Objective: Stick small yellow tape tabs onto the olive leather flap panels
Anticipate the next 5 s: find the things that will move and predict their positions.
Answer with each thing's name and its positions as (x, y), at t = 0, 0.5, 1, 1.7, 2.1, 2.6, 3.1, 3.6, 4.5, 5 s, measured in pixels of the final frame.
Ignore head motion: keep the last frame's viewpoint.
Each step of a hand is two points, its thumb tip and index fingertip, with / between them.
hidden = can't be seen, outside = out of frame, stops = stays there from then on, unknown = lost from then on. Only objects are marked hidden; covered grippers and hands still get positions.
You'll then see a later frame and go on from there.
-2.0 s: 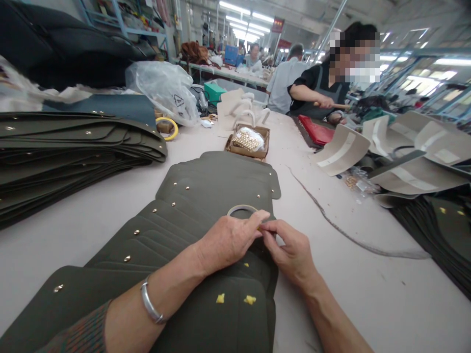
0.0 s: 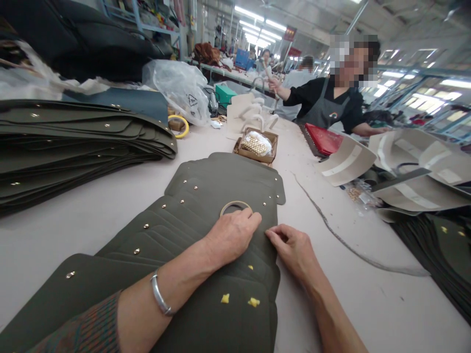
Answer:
thin tape roll: (236, 214) (238, 205) (242, 212) (244, 213) (247, 214) (238, 211) (237, 211) (244, 213) (245, 215) (239, 212)
small yellow tape tab: (267, 232) (268, 247) hidden hidden hidden hidden hidden hidden hidden hidden
small yellow tape tab: hidden hidden hidden hidden (275, 224) (264, 226) (264, 227) (265, 242) stops
left hand: (254, 225)/(254, 228) (246, 220)/(252, 223) (256, 226)/(267, 213) (258, 228)/(259, 229) (261, 228)/(258, 233) (249, 228)/(251, 231) (249, 226)/(251, 229) (256, 227)/(269, 219) (260, 228)/(259, 232) (251, 229)/(252, 231)
right hand: (270, 233)/(269, 239) (272, 226)/(270, 226) (274, 225)/(269, 220) (271, 231)/(265, 234) (274, 222)/(275, 226) (266, 227)/(263, 230) (269, 230)/(266, 232) (269, 238)/(267, 245) (269, 224)/(267, 228) (268, 213)/(268, 218)

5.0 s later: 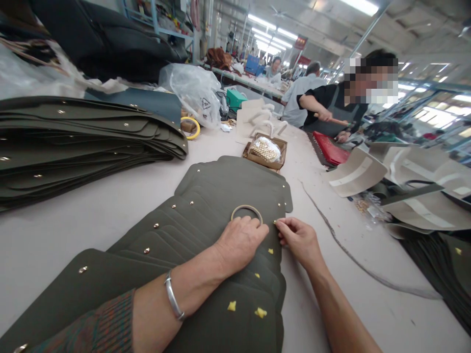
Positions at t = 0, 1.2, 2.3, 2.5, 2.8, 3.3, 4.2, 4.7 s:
thin tape roll: (247, 218) (246, 218) (253, 218) (253, 219) (255, 219) (256, 221) (249, 218) (250, 219)
small yellow tape tab: hidden hidden hidden (271, 228) (271, 229) (276, 230) (276, 240) (275, 242)
left hand: (258, 235)/(259, 238) (262, 232)/(262, 234) (267, 231)/(280, 221) (267, 234)/(278, 218) (266, 234)/(272, 230) (271, 234)/(268, 240) (260, 235)/(261, 238) (264, 236)/(265, 238)
right hand: (275, 221)/(275, 225) (275, 223)/(273, 225) (280, 231)/(275, 224) (278, 234)/(273, 228) (279, 234)/(272, 238) (279, 228)/(278, 232) (278, 241)/(276, 244) (278, 241)/(276, 247)

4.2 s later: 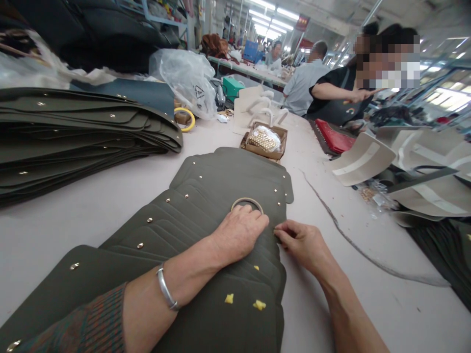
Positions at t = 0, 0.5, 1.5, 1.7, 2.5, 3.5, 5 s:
thin tape roll: (247, 210) (248, 211) (253, 213) (253, 212) (256, 213) (246, 208) (255, 209)
small yellow tape tab: (276, 231) (275, 233) hidden hidden (276, 241) (276, 241) hidden
left hand: (258, 227)/(260, 230) (262, 228)/(263, 230) (269, 229)/(277, 219) (267, 228)/(270, 228) (271, 224)/(271, 228) (257, 227)/(260, 229) (266, 225)/(275, 215)
right hand: (278, 232)/(275, 235) (278, 233)/(276, 238) (278, 228)/(272, 231) (279, 227)/(274, 231) (276, 214)/(276, 218) (285, 214)/(284, 221) (276, 225)/(270, 227)

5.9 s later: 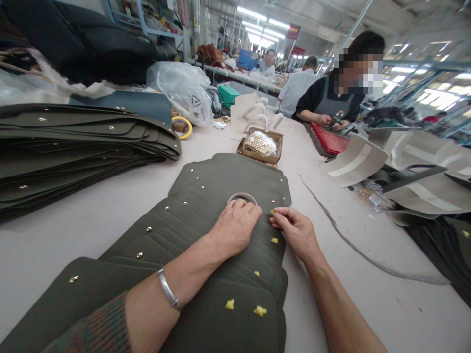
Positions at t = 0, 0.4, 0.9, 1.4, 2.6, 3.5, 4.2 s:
thin tape roll: (242, 205) (239, 209) (238, 209) (243, 210) (248, 213) (242, 210) (247, 207)
small yellow tape tab: (272, 212) (271, 230) (271, 231) hidden hidden hidden hidden
left hand: (252, 220)/(259, 217) (253, 222)/(256, 223) (253, 222)/(256, 222) (254, 222)/(258, 224) (264, 222)/(262, 227) (254, 224)/(256, 227) (259, 219)/(266, 218)
right hand: (274, 213)/(273, 213) (274, 228)/(275, 233) (275, 229)/(276, 227) (272, 229)/(269, 233) (273, 224)/(269, 227) (275, 213)/(278, 209) (272, 228)/(271, 235)

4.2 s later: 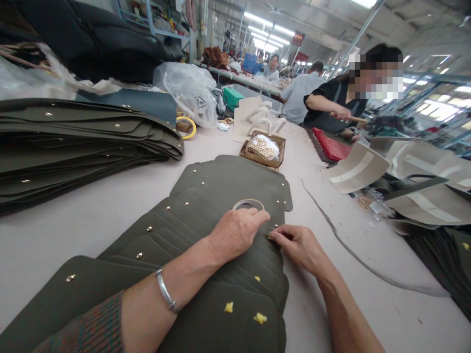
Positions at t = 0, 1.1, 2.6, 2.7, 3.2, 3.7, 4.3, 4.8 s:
small yellow tape tab: hidden (279, 216) (275, 226) (275, 226) (275, 226) hidden hidden hidden
left hand: (260, 223)/(267, 222) (267, 225)/(265, 229) (257, 229)/(257, 232) (257, 229)/(257, 232) (256, 229)/(257, 232) (257, 228)/(257, 232) (266, 228)/(274, 222) (265, 230)/(273, 221)
right hand: (273, 232)/(271, 240) (280, 217)/(279, 220) (280, 227)/(277, 226) (280, 234)/(276, 233) (271, 237)/(268, 240) (277, 227)/(274, 228) (281, 224)/(276, 222) (277, 229)/(270, 233)

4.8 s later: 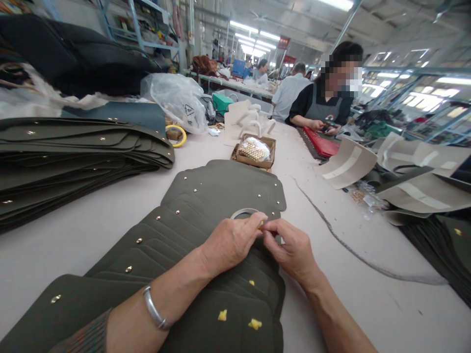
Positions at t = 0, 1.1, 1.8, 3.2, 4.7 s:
thin tape roll: (246, 220) (237, 210) (236, 211) (233, 205) (240, 216)
left hand: (257, 232)/(265, 222) (250, 228)/(253, 228) (248, 228)/(252, 228) (243, 216)/(248, 218) (251, 225)/(264, 208)
right hand: (269, 230)/(263, 235) (273, 212)/(273, 216) (273, 213)/(273, 217) (258, 227)/(256, 216) (266, 224)/(260, 219)

